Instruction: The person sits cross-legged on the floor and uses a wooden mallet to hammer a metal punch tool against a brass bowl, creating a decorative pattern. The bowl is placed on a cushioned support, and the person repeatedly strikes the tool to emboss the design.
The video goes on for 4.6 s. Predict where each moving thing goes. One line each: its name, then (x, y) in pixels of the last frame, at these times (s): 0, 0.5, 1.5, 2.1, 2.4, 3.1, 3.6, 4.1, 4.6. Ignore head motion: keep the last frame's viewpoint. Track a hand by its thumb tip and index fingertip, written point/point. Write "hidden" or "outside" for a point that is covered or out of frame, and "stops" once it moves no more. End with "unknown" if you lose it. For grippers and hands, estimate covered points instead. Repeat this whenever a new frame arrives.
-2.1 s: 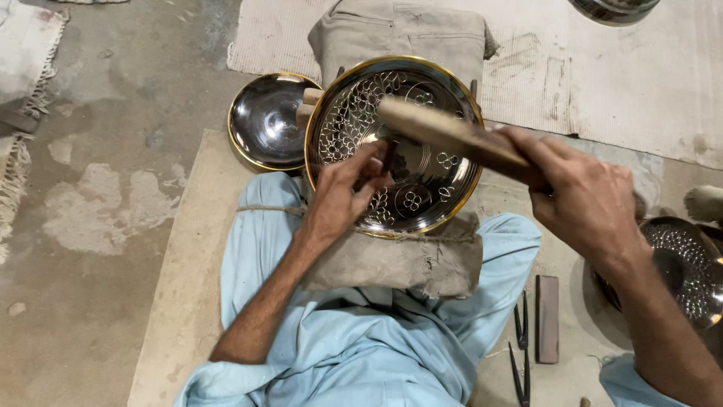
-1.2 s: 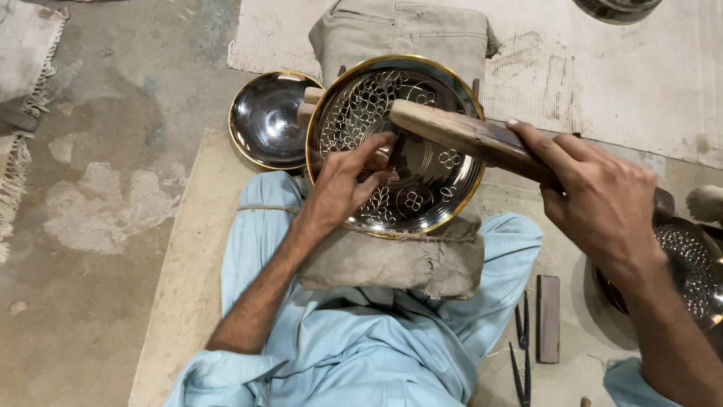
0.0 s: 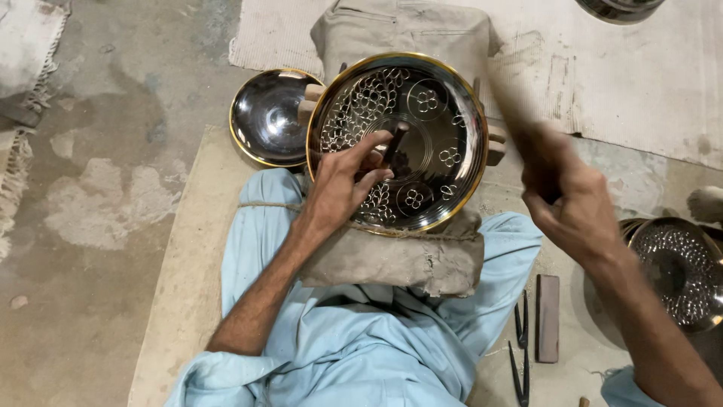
wooden mallet stick: (525, 133) (497, 146) (502, 138) (510, 144) (500, 164) (501, 218) (495, 140) (484, 124) (594, 191)
dark metal punch: (394, 145) (380, 173) (366, 175) (378, 174) (401, 176) (421, 181) (375, 173) (370, 171) (382, 141)
left hand: (386, 172)/(392, 136) (383, 196)/(372, 158) (387, 195)/(365, 165) (387, 196)/(375, 162) (396, 201)/(399, 164) (381, 203)/(421, 174) (383, 199)/(373, 159) (385, 198)/(368, 165) (391, 169)/(375, 118)
right hand: (535, 183)/(524, 134) (533, 183)/(513, 130) (521, 149)/(475, 115) (519, 157)/(484, 125) (533, 187)/(515, 146) (522, 252)/(525, 209) (531, 188)/(527, 135) (521, 166)/(507, 110) (475, 230)/(495, 213)

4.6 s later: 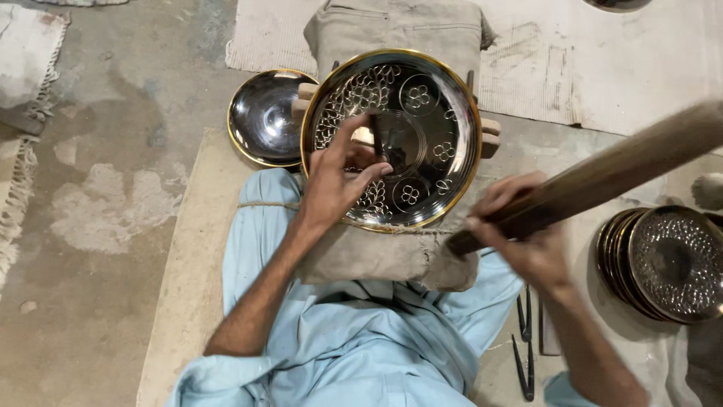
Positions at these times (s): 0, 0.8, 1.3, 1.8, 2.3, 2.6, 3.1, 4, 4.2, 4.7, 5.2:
wooden mallet stick: (587, 181) (523, 154) (520, 138) (520, 93) (474, 70) (474, 96) (492, 141) (521, 199) (499, 195) (498, 218) (529, 205)
dark metal punch: (376, 138) (427, 163) (422, 158) (416, 151) (395, 141) (396, 144) (424, 156) (439, 188) (444, 192) (439, 204) (423, 183)
left hand: (387, 166)/(369, 116) (407, 182)/(436, 152) (407, 178)/(430, 144) (404, 171)/(417, 133) (397, 170)/(391, 132) (395, 174)/(390, 138) (408, 182)/(424, 142) (411, 193)/(447, 177) (410, 193)/(447, 180) (414, 194)/(443, 193) (406, 189)/(437, 174)
right hand: (470, 224)/(489, 207) (502, 212)/(527, 205) (517, 202)/(531, 187) (508, 178)/(518, 148) (508, 152)/(511, 126) (509, 154)/(505, 128) (530, 196)/(538, 167) (506, 221)/(523, 210) (500, 227)/(520, 216) (498, 229)/(508, 227) (494, 221)/(505, 216)

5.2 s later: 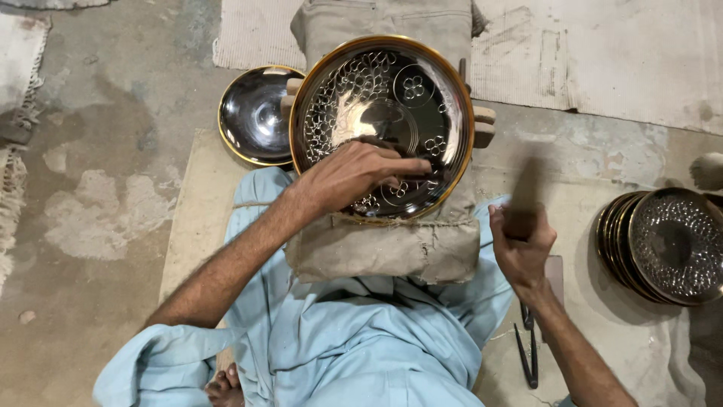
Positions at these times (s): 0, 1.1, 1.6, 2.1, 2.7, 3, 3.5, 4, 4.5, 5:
wooden mallet stick: (526, 194) (465, 71) (438, 63) (474, 124) (480, 132) (522, 137) (524, 165) (530, 226) (549, 162) (519, 108)
dark metal punch: (418, 176) (376, 144) (367, 146) (410, 153) (412, 156) (417, 157) (420, 166) (432, 202) (418, 172) (393, 159)
left hand: (401, 183)/(431, 167) (379, 167)/(373, 134) (379, 169)/(367, 135) (400, 176)/(409, 136) (401, 179)/(412, 139) (399, 182)/(417, 139) (399, 188)/(426, 153) (394, 183)/(439, 184) (393, 183)/(421, 155) (382, 183)/(391, 143)
right hand: (492, 212)/(503, 207) (505, 147)/(495, 99) (498, 133)/(478, 98) (536, 173)/(531, 134) (528, 179)/(534, 153) (518, 179)/(529, 150) (510, 192)/(526, 178) (505, 208)/(513, 206) (506, 202)/(516, 184) (506, 174)/(536, 135)

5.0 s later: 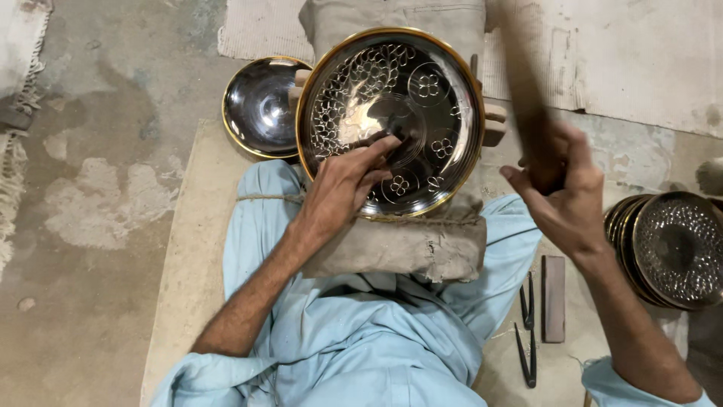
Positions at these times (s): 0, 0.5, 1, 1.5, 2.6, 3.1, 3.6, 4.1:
wooden mallet stick: (528, 102) (475, 134) (465, 119) (474, 120) (474, 126) (466, 133) (546, 101) (554, 129)
dark metal punch: (396, 153) (383, 149) (372, 145) (361, 153) (406, 150) (403, 157) (412, 155) (414, 163)
left hand: (385, 177)/(395, 136) (378, 170)/(390, 131) (375, 168)/(369, 130) (378, 168)/(363, 150) (395, 175)/(403, 133) (393, 179)/(409, 140) (394, 181)/(412, 140) (392, 183)/(422, 145)
right hand: (512, 170)/(544, 130) (525, 163)/(510, 109) (504, 132)/(469, 86) (507, 131)/(461, 91) (528, 165)/(527, 124) (523, 175)/(520, 136) (528, 182)/(536, 148) (515, 196)/(517, 176)

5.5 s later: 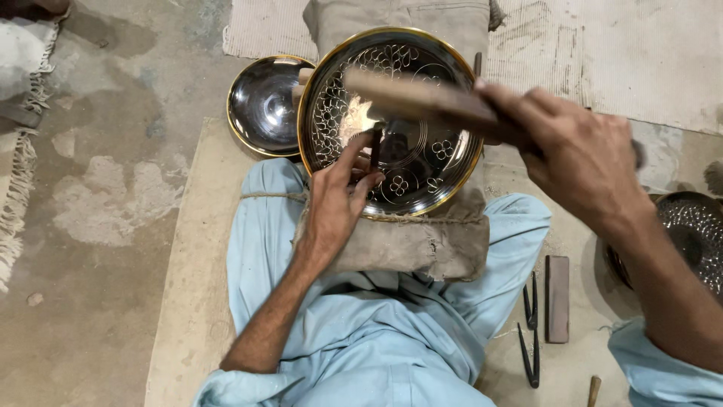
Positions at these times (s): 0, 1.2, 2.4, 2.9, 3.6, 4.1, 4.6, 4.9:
wooden mallet stick: (480, 115) (477, 101) (491, 124) (495, 128) (490, 136) (508, 158) (525, 155) (522, 108)
dark metal punch: (375, 148) (383, 145) (398, 153) (400, 154) (409, 160) (414, 169) (409, 173) (389, 158)
left hand: (375, 173)/(372, 132) (388, 174)/(375, 132) (390, 177)/(395, 138) (391, 179)/(397, 140) (392, 182)/(410, 147) (388, 191)/(418, 153) (385, 193)/(408, 156) (383, 186)/(387, 145)
right hand: (516, 137)/(494, 91) (537, 133)/(493, 74) (522, 162)/(512, 123) (522, 168)/(511, 130) (520, 179)/(527, 144) (514, 199)/(523, 173) (517, 199)/(526, 175) (520, 168)/(539, 111)

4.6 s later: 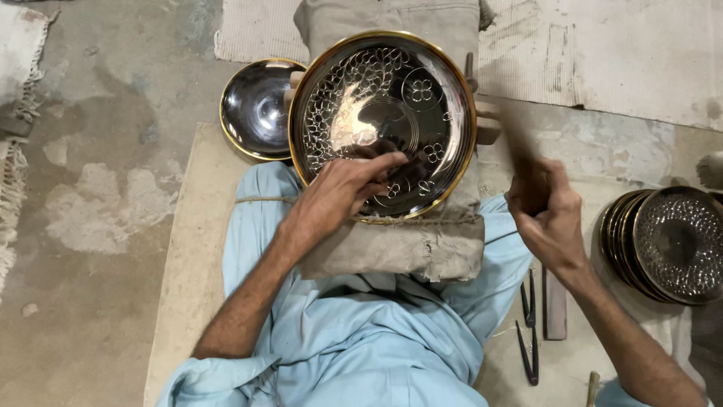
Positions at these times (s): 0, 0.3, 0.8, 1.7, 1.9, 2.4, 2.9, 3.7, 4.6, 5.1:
wooden mallet stick: (521, 153) (516, 105) (463, 111) (466, 98) (478, 99) (487, 129) (491, 130) (484, 146) (523, 213) (508, 144)
dark metal punch: (404, 173) (384, 158) (367, 156) (376, 149) (376, 151) (380, 154) (382, 155) (401, 159) (407, 190) (377, 149)
left hand: (380, 193)/(403, 156) (378, 186)/(381, 145) (370, 184)/(359, 144) (377, 179)/(369, 139) (380, 182)/(371, 143) (378, 178)/(377, 143) (380, 180)/(378, 141) (389, 187)/(395, 146) (384, 198)/(420, 173) (380, 181)/(373, 138)
right hand: (514, 197)/(522, 172) (516, 166)/(533, 108) (498, 136)/(469, 78) (515, 137)/(488, 80) (525, 136)/(500, 77) (522, 147)/(487, 92) (529, 145)/(498, 96) (524, 178)/(514, 128) (521, 230)/(530, 208) (538, 193)/(537, 139)

